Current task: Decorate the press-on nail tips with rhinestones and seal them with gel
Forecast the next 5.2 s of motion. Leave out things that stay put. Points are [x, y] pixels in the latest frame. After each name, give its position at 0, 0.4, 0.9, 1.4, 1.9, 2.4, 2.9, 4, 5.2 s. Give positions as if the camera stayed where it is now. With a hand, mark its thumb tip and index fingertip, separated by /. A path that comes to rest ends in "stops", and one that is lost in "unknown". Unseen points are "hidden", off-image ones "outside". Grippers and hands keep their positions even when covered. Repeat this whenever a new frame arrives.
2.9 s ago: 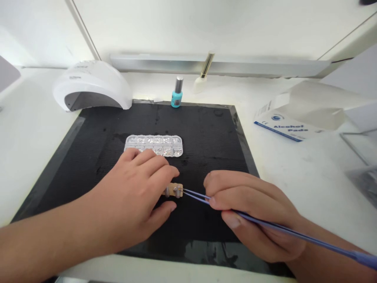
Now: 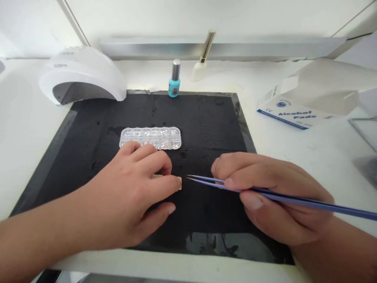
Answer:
blue tweezers: [272, 197] [275, 196] [277, 197] [277, 197] [277, 196] [277, 196] [277, 197] [277, 197] [325, 156]
left hand: [169, 199]/[168, 194] [169, 199]/[170, 194] [169, 198]/[172, 193] [168, 198]/[176, 190] [168, 196]/[176, 190] [168, 196]/[177, 189] [167, 196]/[178, 188] [167, 194]/[176, 189] [174, 179]/[182, 177]
right hand: [242, 189]/[229, 194] [242, 188]/[231, 196] [237, 186]/[229, 194] [237, 186]/[231, 196] [237, 185]/[229, 196] [236, 185]/[230, 194] [233, 184]/[228, 193] [237, 185]/[230, 195] [274, 144]/[257, 144]

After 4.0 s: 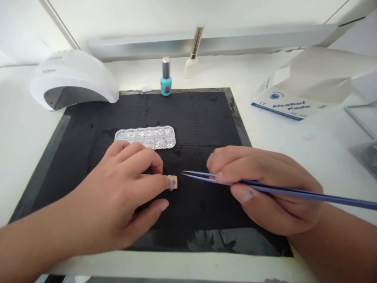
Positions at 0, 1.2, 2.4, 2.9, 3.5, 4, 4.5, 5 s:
blue tweezers: [266, 189] [313, 145] [291, 135] [279, 137] [186, 109] [184, 104] [186, 122] [185, 127]
clear rhinestone compartment box: [145, 138] [145, 138] [145, 138] [148, 136] [152, 137] stops
left hand: [161, 193]/[171, 188] [169, 178]/[176, 175] [142, 183]/[147, 144] [144, 140]/[150, 136] [145, 141]/[153, 133] [152, 132]/[155, 137] [150, 129]/[154, 137] [148, 128]/[156, 137]
right hand: [228, 179]/[220, 190] [262, 136]/[246, 138] [247, 127]/[233, 127] [247, 140]/[232, 129] [177, 120]/[165, 121] [171, 115]/[168, 126] [170, 134]/[160, 134] [172, 136]/[161, 134]

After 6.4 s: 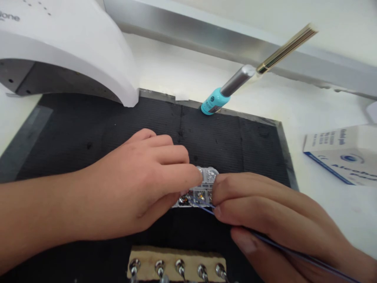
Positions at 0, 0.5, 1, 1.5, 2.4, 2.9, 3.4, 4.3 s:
blue tweezers: [282, 248] [281, 249] [294, 248] hidden hidden hidden hidden hidden
left hand: [179, 178]/[191, 190] [178, 178]/[190, 190] [181, 177]/[190, 189] [177, 188]/[185, 185] outside outside outside outside
right hand: [227, 216]/[217, 225] [224, 217]/[216, 226] [235, 226]/[229, 233] unknown

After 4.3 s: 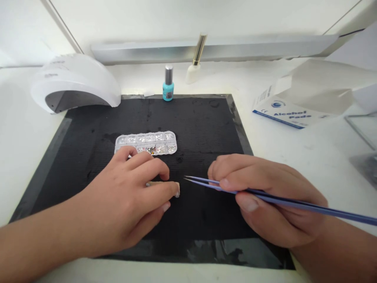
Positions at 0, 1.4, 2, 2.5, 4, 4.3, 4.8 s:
blue tweezers: [270, 199] [258, 168] [255, 182] [248, 187] [245, 190] [213, 135] [199, 141]
left hand: [165, 197]/[175, 194] [138, 122]/[141, 122] [151, 144]/[153, 142] [152, 143]/[153, 142] [151, 135]/[153, 140] [153, 137]/[155, 140] [153, 137]/[156, 142]
right hand: [233, 192]/[223, 198] [229, 164]/[214, 162] [235, 191]/[213, 182] [235, 197]/[210, 189] [246, 195]/[217, 184] [184, 147]/[169, 146] [173, 145]/[164, 146]

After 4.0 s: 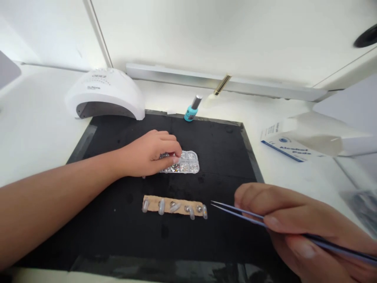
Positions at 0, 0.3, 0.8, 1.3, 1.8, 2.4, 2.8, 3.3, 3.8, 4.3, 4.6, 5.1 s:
blue tweezers: [292, 233] [255, 175] [232, 173] [226, 171] [224, 171] stops
right hand: [288, 235]/[266, 223] [219, 177]/[209, 176] [201, 170]/[194, 171] stops

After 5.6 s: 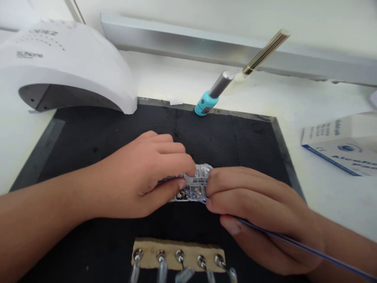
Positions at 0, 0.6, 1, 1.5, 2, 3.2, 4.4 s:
clear rhinestone compartment box: [180, 182] [179, 183] [179, 183] [179, 183] [180, 187] [180, 204] [180, 204]
left hand: [181, 175]/[187, 185] [181, 176]/[188, 184] [181, 176]/[188, 184] [182, 175]/[188, 185] [180, 177]/[187, 182] outside outside
right hand: [222, 210]/[212, 216] [222, 211]/[211, 216] [222, 211]/[210, 214] [225, 213]/[211, 217] [274, 258]/[262, 275] unknown

